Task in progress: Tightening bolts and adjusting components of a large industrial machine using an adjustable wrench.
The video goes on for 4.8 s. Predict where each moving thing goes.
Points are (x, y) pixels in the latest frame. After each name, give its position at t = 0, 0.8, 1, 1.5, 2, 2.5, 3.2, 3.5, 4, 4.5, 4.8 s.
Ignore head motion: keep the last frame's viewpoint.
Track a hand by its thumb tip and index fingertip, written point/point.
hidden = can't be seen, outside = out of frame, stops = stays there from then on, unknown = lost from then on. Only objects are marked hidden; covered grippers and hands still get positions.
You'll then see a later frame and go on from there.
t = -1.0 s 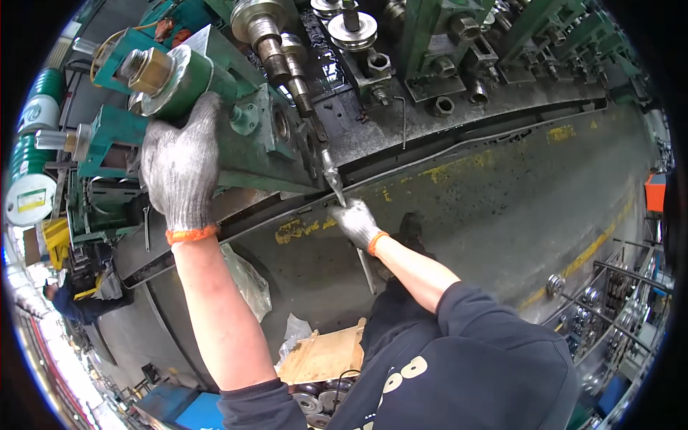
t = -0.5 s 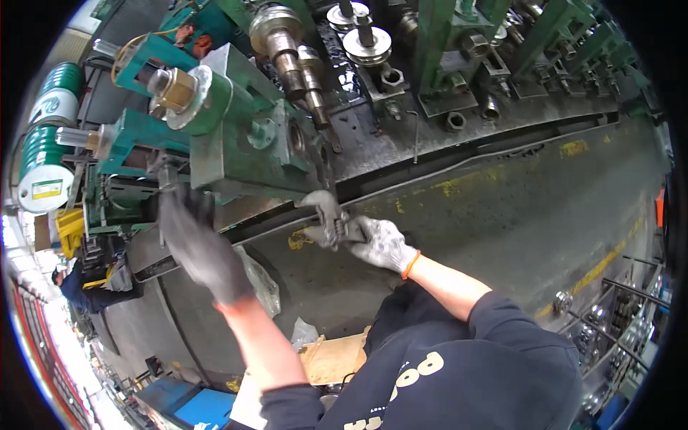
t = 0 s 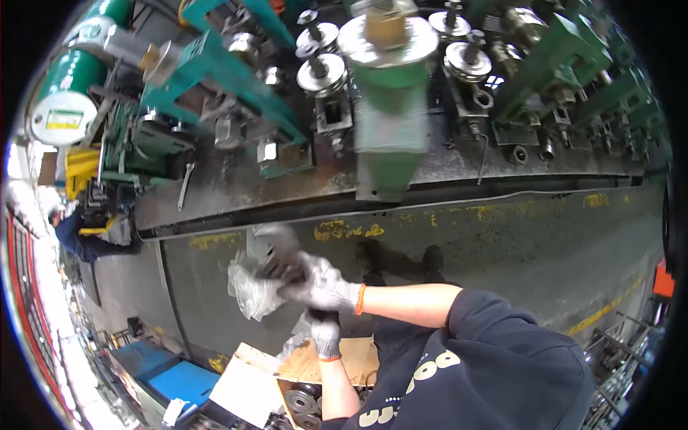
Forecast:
adjustable steel wrench: (295, 274) (312, 213) hidden hidden hidden (357, 175) (362, 170) (364, 168) (367, 165) hidden hidden
square metal bearing cover plate: (418, 163) (406, 161) (408, 158) (394, 155) (401, 153) (403, 156) (406, 152) (408, 153) (406, 154) (448, 178) (480, 198)
left hand: (321, 291)/(311, 286) (315, 218)/(309, 211) (307, 217)/(302, 212) (276, 186)/(274, 182) (276, 169)/(261, 150) (294, 192)/(277, 179) (294, 208)/(286, 211) (292, 192)/(295, 198) (301, 174)/(310, 176) (262, 185)/(256, 176) (245, 219)/(243, 204)
right hand: (286, 286)/(293, 270) (434, 157)/(417, 158) (414, 148)/(401, 149) (398, 149)/(391, 149) (396, 159)/(396, 147) (405, 152)/(397, 150) (399, 164)/(400, 149) (406, 163)/(403, 148) (394, 169)/(402, 150) (461, 182)/(440, 173) (494, 203)/(475, 195)

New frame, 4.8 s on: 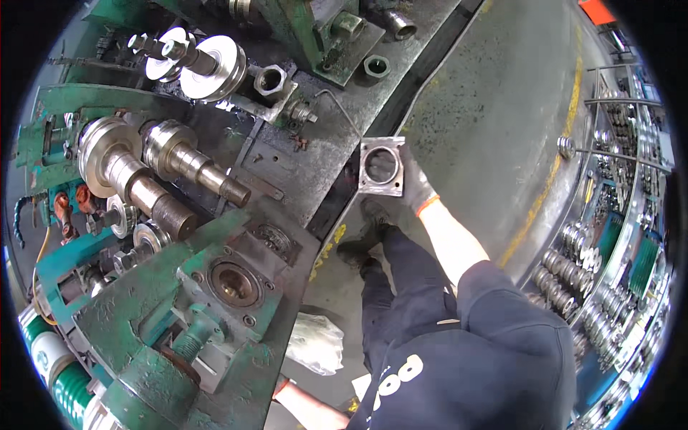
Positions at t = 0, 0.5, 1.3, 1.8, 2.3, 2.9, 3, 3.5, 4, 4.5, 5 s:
adjustable steel wrench: hidden hidden hidden (318, 346) (366, 303) (473, 156) (471, 125) (451, 95) (465, 96) stops
square metal bearing cover plate: (382, 166) (394, 143) (337, 111) stops
green roller stand housing: (202, 320) (202, 320) (202, 320) (202, 320) (202, 320) (202, 320) (202, 320) (202, 320) (202, 320) (197, 290) (192, 312)
left hand: (251, 354)/(238, 348) (267, 364)/(258, 358) (296, 368)/(291, 361) (309, 353)/(307, 346) (355, 296)/(356, 289) outside/(222, 424) outside (197, 425)/outside outside (90, 342)/(79, 310) (81, 336)/(83, 303)
right hand: (402, 145)/(375, 154) (393, 132)/(383, 147) (328, 132)/(334, 128) (360, 212)/(361, 201) (397, 282)/(398, 279) (494, 187)/(500, 178) (493, 152)/(496, 145) (476, 119)/(477, 110) (476, 156)/(483, 128) (269, 429)/(233, 402) (224, 407)/(206, 403)

